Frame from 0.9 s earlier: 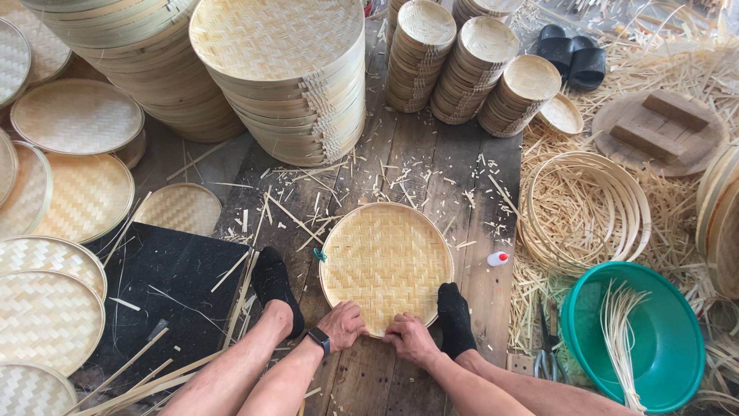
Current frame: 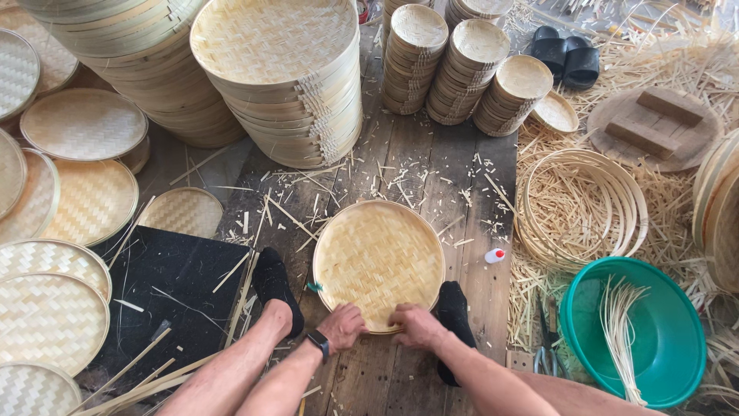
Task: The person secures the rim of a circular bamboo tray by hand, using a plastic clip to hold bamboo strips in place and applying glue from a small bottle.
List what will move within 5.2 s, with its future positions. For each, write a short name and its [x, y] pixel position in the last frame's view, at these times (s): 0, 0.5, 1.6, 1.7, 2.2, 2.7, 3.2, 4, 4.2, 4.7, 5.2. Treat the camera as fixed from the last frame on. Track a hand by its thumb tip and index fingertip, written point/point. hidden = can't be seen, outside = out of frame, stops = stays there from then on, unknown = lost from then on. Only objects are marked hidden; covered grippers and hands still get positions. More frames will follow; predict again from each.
round woven bamboo tray: [379, 267] [376, 280] [376, 274] [370, 268] [370, 264] [373, 268] [375, 279] [371, 277] [370, 268] [369, 278] [367, 281]
small green plastic clip: [314, 287] [311, 312] [310, 304] [303, 276] [303, 262] [322, 234] [348, 226] [429, 252] [433, 251] [437, 283] [421, 312]
left hand: [365, 329]/[356, 328] [367, 348]/[360, 346] [327, 318]/[324, 322] [325, 313]/[320, 311] [380, 337]/[373, 338] [365, 345]/[360, 342] [358, 343]/[353, 340] [362, 350]/[361, 348] [389, 344]/[381, 345] [370, 355]/[366, 349] [352, 365]/[357, 356]
right hand: [398, 335]/[397, 330] [388, 347]/[386, 342] [372, 342]/[382, 338] [383, 321]/[387, 323] [397, 337]/[404, 322] [401, 343]/[403, 332] [406, 342]/[406, 329] [421, 337]/[420, 324] [419, 334]/[421, 321] [442, 312]/[435, 290] [423, 304]/[422, 307]

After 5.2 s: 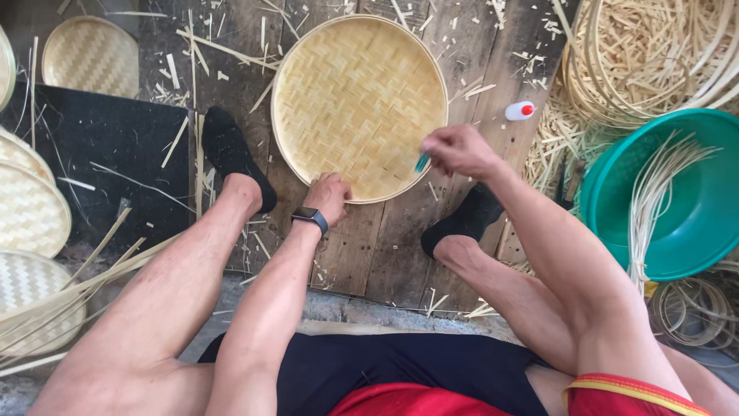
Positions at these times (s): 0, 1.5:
left hand: [342, 206]/[348, 197] [381, 190]/[376, 191]
right hand: [428, 150]/[427, 151] [418, 164]/[429, 168]

